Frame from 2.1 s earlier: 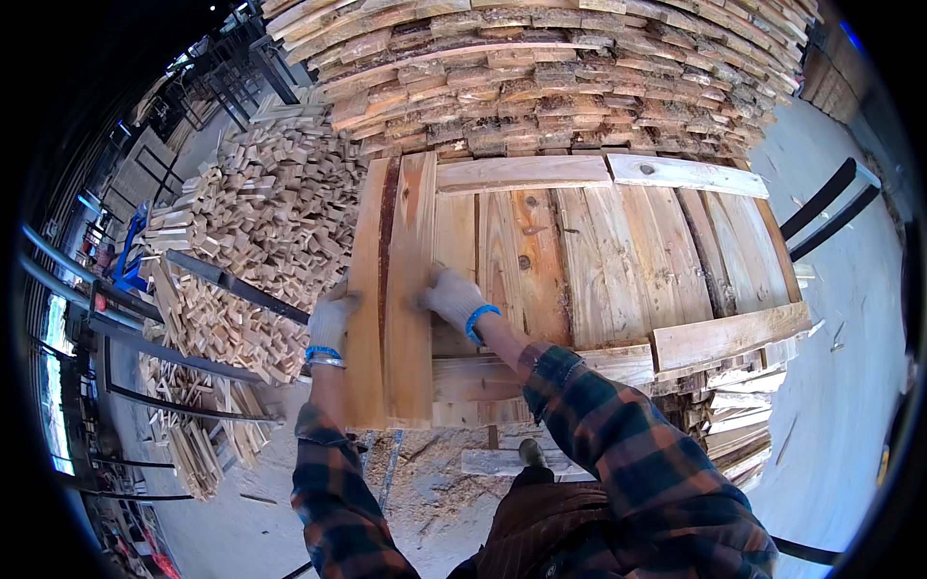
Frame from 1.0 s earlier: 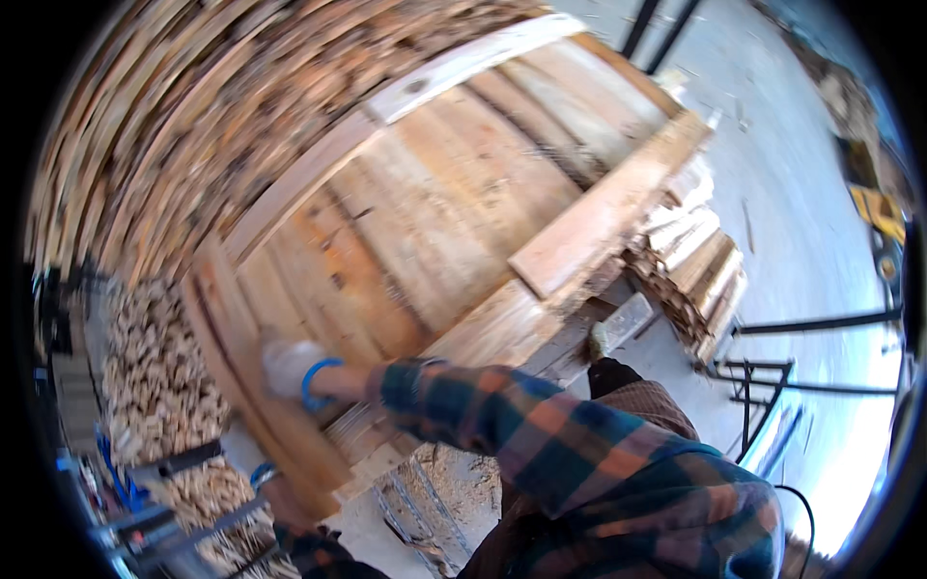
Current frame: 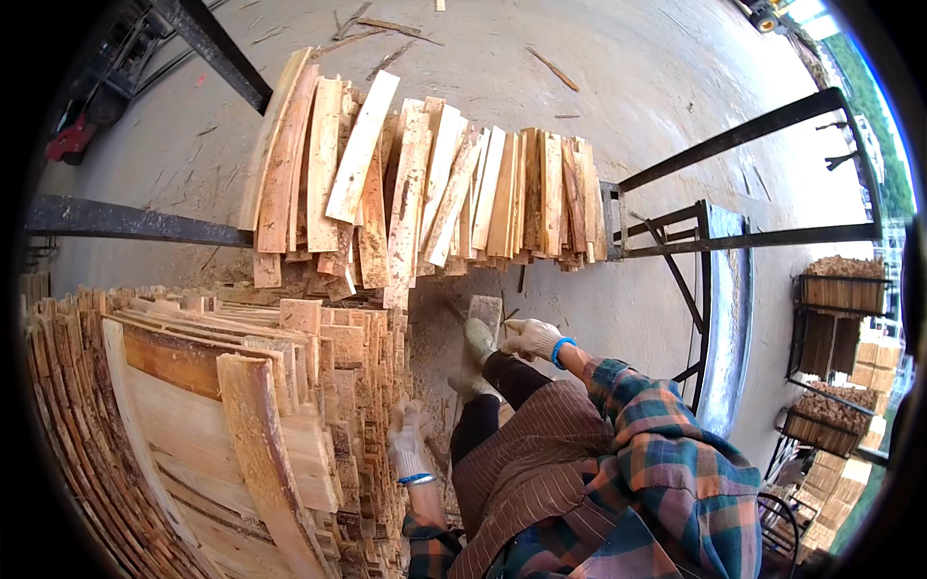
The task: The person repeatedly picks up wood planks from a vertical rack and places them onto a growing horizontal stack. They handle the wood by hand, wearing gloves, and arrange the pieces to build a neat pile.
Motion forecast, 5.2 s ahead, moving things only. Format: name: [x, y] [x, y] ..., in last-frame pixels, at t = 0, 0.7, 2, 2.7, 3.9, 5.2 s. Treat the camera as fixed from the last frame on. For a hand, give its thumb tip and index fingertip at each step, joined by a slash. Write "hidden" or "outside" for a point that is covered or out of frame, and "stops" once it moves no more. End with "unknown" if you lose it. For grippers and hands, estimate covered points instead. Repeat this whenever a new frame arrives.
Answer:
bundle of planks with a dark brown board: [330, 149] [330, 149] [323, 164] [355, 146] [379, 176] [359, 125]
left hand: [407, 409]/[415, 402] [346, 209]/[313, 225] [271, 196]/[258, 231] [351, 180]/[313, 195] [362, 227]/[359, 238] [310, 240]/[300, 228]
right hand: [505, 350]/[508, 323] [399, 165]/[409, 172] [352, 167]/[353, 171] [386, 156]/[397, 180] [419, 171]/[417, 178] [478, 107]/[450, 113]

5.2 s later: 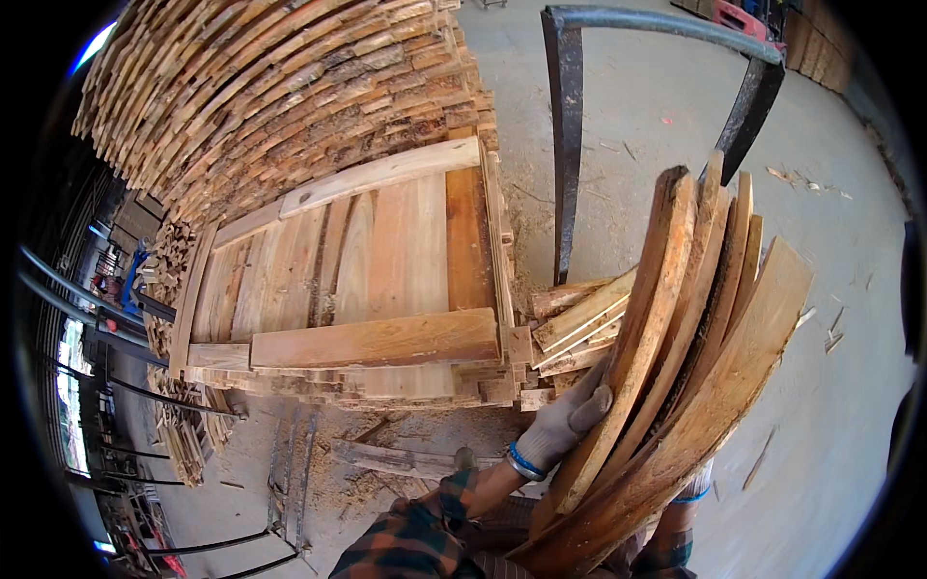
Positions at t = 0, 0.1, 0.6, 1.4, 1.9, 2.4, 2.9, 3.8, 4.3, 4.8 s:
bundle of planks with a dark brown board: [681, 369] [666, 346] [359, 265] hidden hidden hidden hidden hidden hidden hidden
bundle of yellow and orange planks: hidden hidden hidden [648, 338] [652, 341] [649, 338] [641, 342] [635, 353] [639, 358] [631, 383]
left hand: [605, 390]/[603, 355] [573, 375]/[564, 324] [289, 272]/[288, 247] [589, 340]/[563, 321] [602, 324]/[591, 282] [599, 332]/[602, 295] [607, 323]/[590, 305] [579, 373]/[555, 348] [604, 390]/[587, 366] [581, 407]/[582, 408]
right hand: [706, 442]/[699, 420] [708, 408]/[690, 385] [411, 206]/[449, 205] [628, 424]/[660, 428] [636, 411]/[643, 407] [647, 379]/[638, 380] [623, 378]/[622, 390] [624, 380]/[614, 385] [629, 391]/[616, 393] [631, 419]/[619, 422]

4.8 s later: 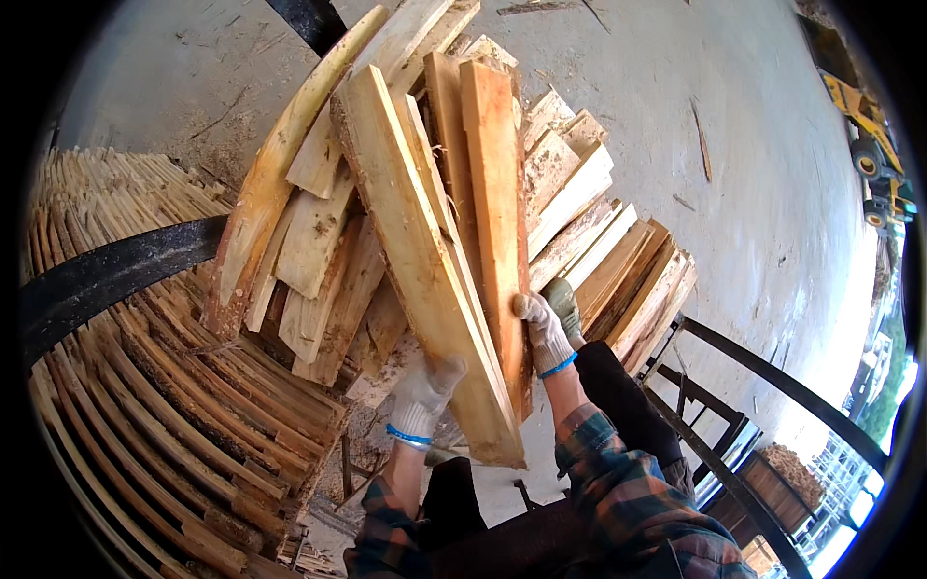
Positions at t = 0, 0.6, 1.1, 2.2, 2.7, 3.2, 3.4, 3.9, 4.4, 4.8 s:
bundle of yellow and orange planks: [456, 253] [520, 494] hidden hidden hidden hidden hidden hidden hidden hidden
bundle of pale yellow planks: [304, 195] [304, 195] [304, 195] [304, 195] [358, 184] [376, 189] [385, 191] [354, 172] [444, 209] [489, 371]
left hand: [424, 360]/[430, 345] [536, 563]/[507, 494] unknown
right hand: [513, 299]/[499, 305] [613, 490]/[588, 457] unknown

